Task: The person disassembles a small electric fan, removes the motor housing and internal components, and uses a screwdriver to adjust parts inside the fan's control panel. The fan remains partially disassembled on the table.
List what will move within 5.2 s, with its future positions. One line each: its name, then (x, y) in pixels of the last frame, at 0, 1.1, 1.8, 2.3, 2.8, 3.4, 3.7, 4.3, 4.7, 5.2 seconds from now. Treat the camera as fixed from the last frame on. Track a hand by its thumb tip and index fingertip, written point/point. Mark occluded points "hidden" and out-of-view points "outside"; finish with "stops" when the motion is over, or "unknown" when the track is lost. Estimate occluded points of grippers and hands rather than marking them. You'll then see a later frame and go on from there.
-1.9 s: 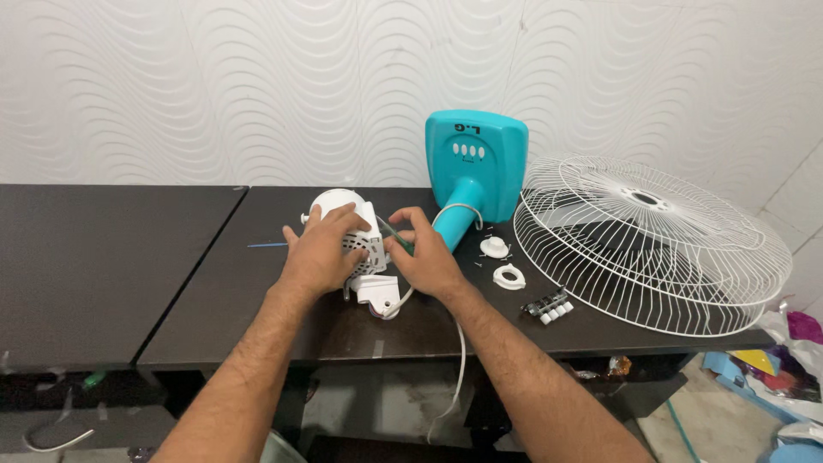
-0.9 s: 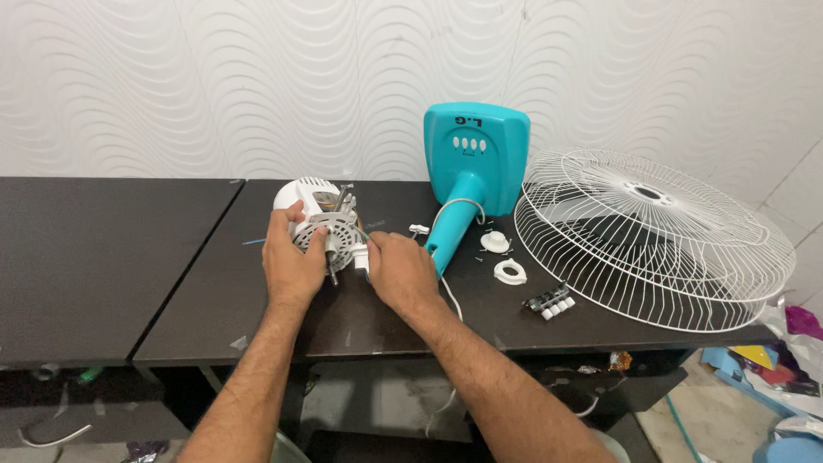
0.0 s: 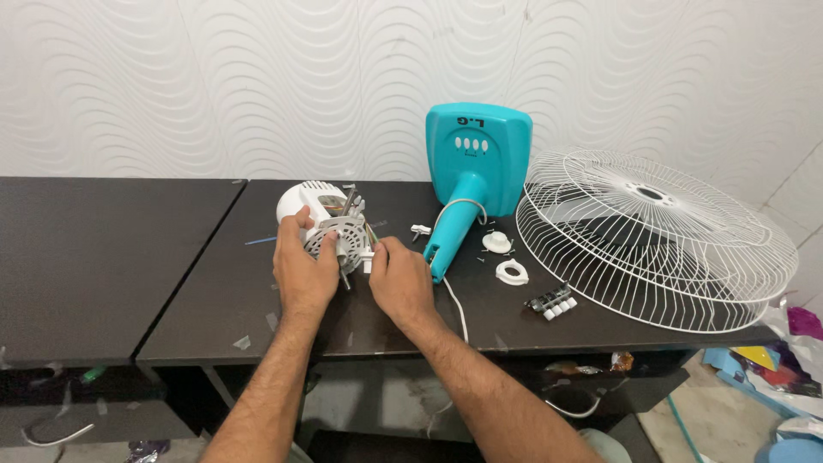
white fan motor with housing: (320, 216) (324, 219) (333, 217) (332, 216) (349, 218) stops
green-handled screwdriver: (374, 239) hidden hidden (388, 223) (386, 235) (381, 234) (386, 234) (388, 231) (391, 233) (402, 238)
round white perforated motor cover: (337, 243) (349, 245) (351, 249) (340, 248) (336, 248) (338, 248) (340, 250) (342, 247) (343, 251) (351, 253)
white plastic neck bracket: (366, 260) hidden (393, 287) (388, 273) (386, 277) (388, 277) (389, 278) (392, 273) (395, 277) (401, 279)
left hand: (331, 236)/(309, 220) (342, 240)/(319, 213) (350, 241)/(334, 216) (336, 218)/(308, 219) (322, 208)/(309, 221) (327, 210)/(313, 223) (327, 208)/(315, 219) (336, 211)/(312, 222) (340, 214)/(311, 225) (355, 215)/(323, 225)
right hand: (379, 243)/(377, 249) (379, 241)/(383, 248) (370, 238)/(382, 235) (392, 230)/(387, 222) (382, 242)/(374, 232) (374, 242)/(372, 239) (382, 238)/(378, 235) (387, 236)/(384, 232) (392, 237)/(389, 233) (401, 242)/(399, 236)

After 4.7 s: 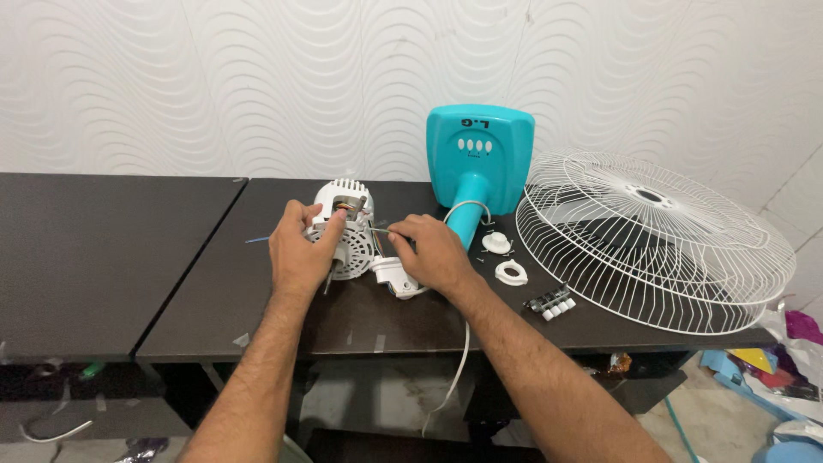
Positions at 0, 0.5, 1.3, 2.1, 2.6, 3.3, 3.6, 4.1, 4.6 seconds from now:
white fan motor with housing: (342, 220) (347, 222) (351, 221) (352, 222) (360, 224) (351, 219) (350, 219) (356, 212) (372, 215)
white plastic neck bracket: (396, 277) (402, 279) (405, 277) (395, 274) (392, 281) (377, 286) (380, 284) stops
left hand: (341, 213)/(313, 224) (356, 214)/(325, 224) (362, 218)/(331, 221) (320, 214)/(310, 228) (324, 212)/(316, 225) (335, 206)/(311, 218) (333, 206)/(309, 217) (328, 216)/(317, 215) (344, 213)/(349, 205)
right hand: (393, 237)/(390, 233) (403, 242)/(400, 236) (405, 245)/(398, 242) (396, 254)/(391, 252) (375, 258)/(383, 261) (371, 260)/(392, 267) (382, 269)/(387, 266) (374, 253)/(389, 256) (374, 258)/(385, 260)

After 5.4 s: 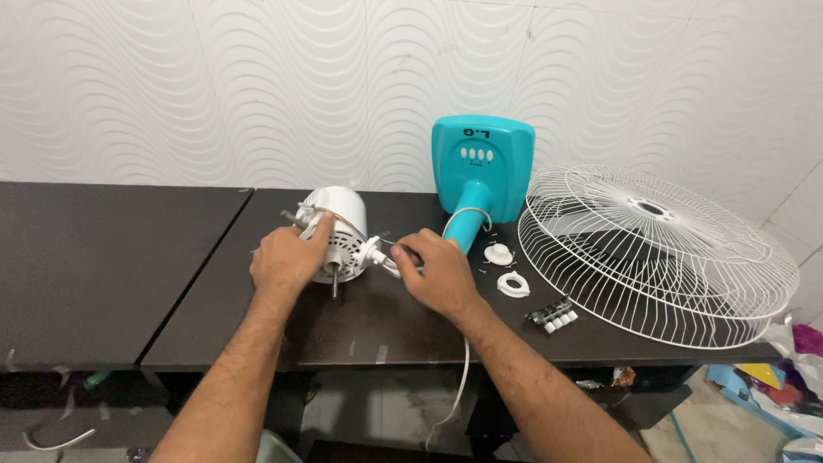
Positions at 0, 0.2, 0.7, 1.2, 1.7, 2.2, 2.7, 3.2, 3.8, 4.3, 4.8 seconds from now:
white fan motor with housing: (334, 224) (333, 222) (351, 224) (350, 222) (339, 225) (365, 226) (360, 228) (364, 218) (369, 222) (362, 235) (363, 232)
green-handled screwdriver: (400, 248) (397, 241) (396, 225) (403, 233) (373, 244) (377, 247) (365, 246) (348, 250) (368, 240) (385, 232) (381, 225)
round white perforated motor cover: (338, 255) (334, 254) (338, 253) (335, 256) (325, 250) (327, 244) (324, 243) (328, 241) (326, 243) (324, 244) (308, 248)
white plastic neck bracket: (375, 255) (373, 248) (383, 263) (370, 275) (346, 281) (336, 287) (335, 288) (333, 287) (331, 289) (329, 290) (315, 289)
teal fan base with stand: (480, 181) (480, 181) (480, 181) (480, 181) (469, 192) (467, 193) (467, 193) (467, 193) (467, 193) (489, 202) (482, 199)
left hand: (331, 221)/(308, 237) (317, 219)/(301, 243) (328, 249)/(320, 217) (361, 307)/(360, 248) (330, 271)/(317, 211) (353, 275)/(340, 237) (346, 279)/(317, 200) (346, 274)/(318, 200) (345, 268)/(321, 202) (342, 275)/(323, 205) (328, 278)/(317, 209)
right hand: (395, 252)/(399, 251) (394, 245)/(397, 242) (397, 227)/(406, 246) (406, 239)/(409, 255) (374, 250)/(377, 246) (378, 251)/(376, 245) (368, 249)/(375, 244) (349, 251)/(354, 244) (331, 263)/(336, 257) (387, 237)/(392, 232) (384, 232)/(389, 231)

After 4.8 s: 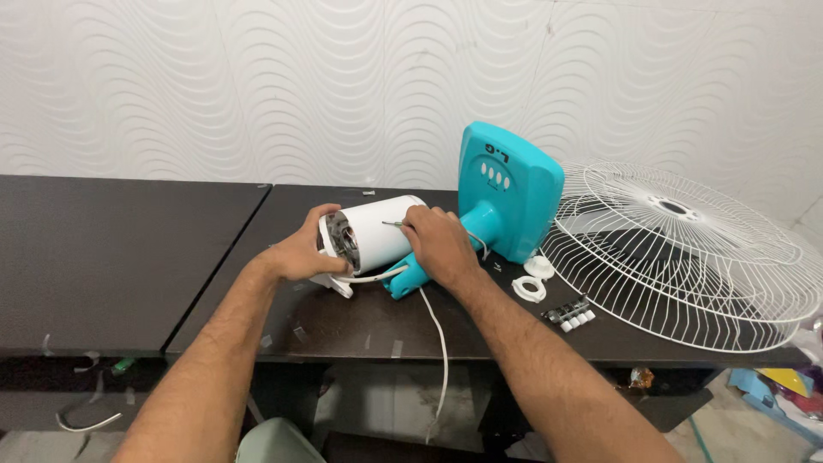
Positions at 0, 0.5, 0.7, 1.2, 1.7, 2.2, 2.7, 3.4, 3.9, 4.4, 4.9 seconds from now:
white fan motor with housing: (382, 230) (388, 233) (387, 232) (393, 230) (393, 228) (375, 226) (380, 226) (378, 222) (375, 221) (376, 220) (367, 218)
green-handled screwdriver: (400, 224) (430, 233) (448, 244) (444, 236) (401, 252) (417, 236) (414, 273) (408, 269) (428, 245) (444, 245) (436, 237)
round white perforated motor cover: (328, 244) (339, 250) (346, 252) (358, 259) (372, 265) (379, 271) (384, 274) (389, 276) (404, 268) (409, 263) (407, 254)
white plastic neck bracket: (337, 284) (357, 288) (367, 287) (386, 291) (389, 295) (404, 292) (419, 307) (432, 301) stops
left hand: (347, 274)/(337, 206) (372, 263)/(322, 215) (377, 260)/(321, 219) (386, 269)/(345, 239) (375, 270)/(354, 248) (372, 279)/(362, 270) (341, 253)/(341, 245) (346, 235)/(344, 227) (358, 249)/(352, 236) (392, 305)/(383, 259) (378, 271)/(377, 263)
right hand: (403, 230)/(408, 229) (427, 238)/(433, 233) (437, 243)/(455, 233) (429, 231)/(445, 216) (407, 253)/(414, 217) (407, 242)/(417, 215) (401, 292)/(401, 262) (432, 276)/(413, 262) (444, 256)/(427, 241) (437, 260)/(436, 234) (424, 243)/(429, 221)

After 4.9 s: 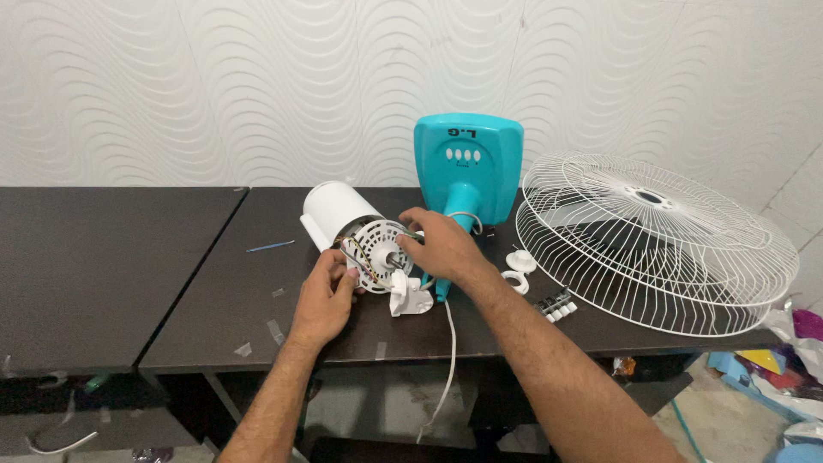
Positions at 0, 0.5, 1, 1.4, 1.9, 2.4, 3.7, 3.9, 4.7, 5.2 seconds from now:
white fan motor with housing: (341, 219) (349, 219) (345, 217) (356, 216) (367, 214) (362, 215) (352, 222) (351, 221) (357, 240) (370, 255)
green-handled screwdriver: (413, 234) (398, 243) (424, 217) hidden hidden hidden (427, 256) (438, 251) (417, 248) (417, 245)
round white perforated motor cover: (385, 253) (390, 251) (394, 241) (425, 247) (438, 240) (458, 177) (427, 217) stops
left hand: (355, 272)/(354, 264) (376, 279)/(374, 265) (361, 273)/(367, 245) (369, 287)/(390, 242) (345, 251)/(350, 251) (393, 265)/(398, 257) (378, 274)/(392, 253) (364, 267)/(377, 250) (345, 225)/(341, 204) (366, 229)/(369, 225)
right hand: (400, 241)/(405, 218) (378, 285)/(402, 210) (414, 234)/(413, 221) (451, 223)/(452, 226) (462, 218)/(452, 217) (476, 185)/(474, 178) (411, 266)/(437, 217) (437, 269)/(447, 219) (389, 275)/(392, 214) (390, 280)/(391, 222)

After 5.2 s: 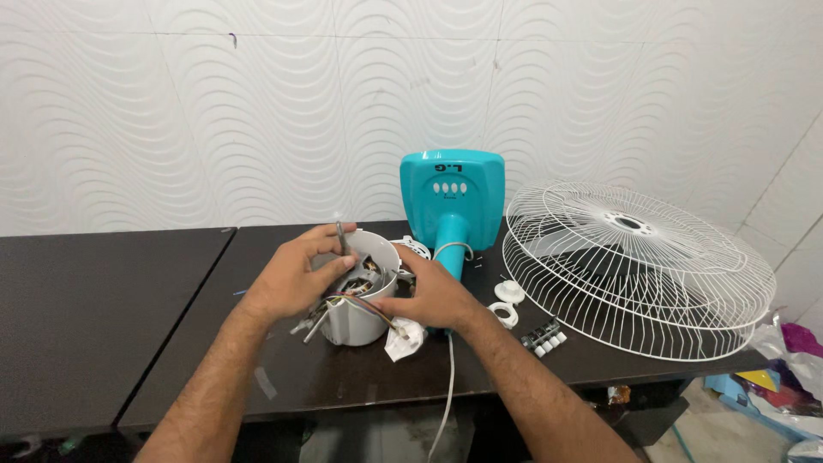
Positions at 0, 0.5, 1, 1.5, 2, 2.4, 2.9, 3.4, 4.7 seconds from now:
white fan motor with housing: (356, 288) (359, 286) (352, 269) (353, 271) (321, 270) (306, 268) (301, 272) (314, 267) (314, 267)
green-handled screwdriver: (403, 275) (408, 266) (386, 284) (389, 284) (428, 253) (428, 281) (427, 319) (433, 307) (427, 325)
white plastic neck bracket: (405, 338) (405, 338) (405, 338) (405, 338) (405, 338) (395, 339) (392, 328) (391, 334) (396, 318)
left hand: (352, 263)/(354, 259) (351, 261)/(345, 258) (350, 252)/(351, 247) (351, 273)/(350, 263) (371, 284)/(368, 269) (368, 289)/(361, 275) (369, 274)/(370, 262) (413, 357)/(390, 307) (378, 338)/(365, 325)
right hand: (377, 312)/(377, 254) (377, 287)/(377, 232) (372, 307)/(391, 284) (383, 302)/(380, 239) (423, 261)/(420, 250) (384, 365)/(389, 331) (400, 339)/(396, 306) (416, 323)/(402, 298) (411, 323)/(417, 300)

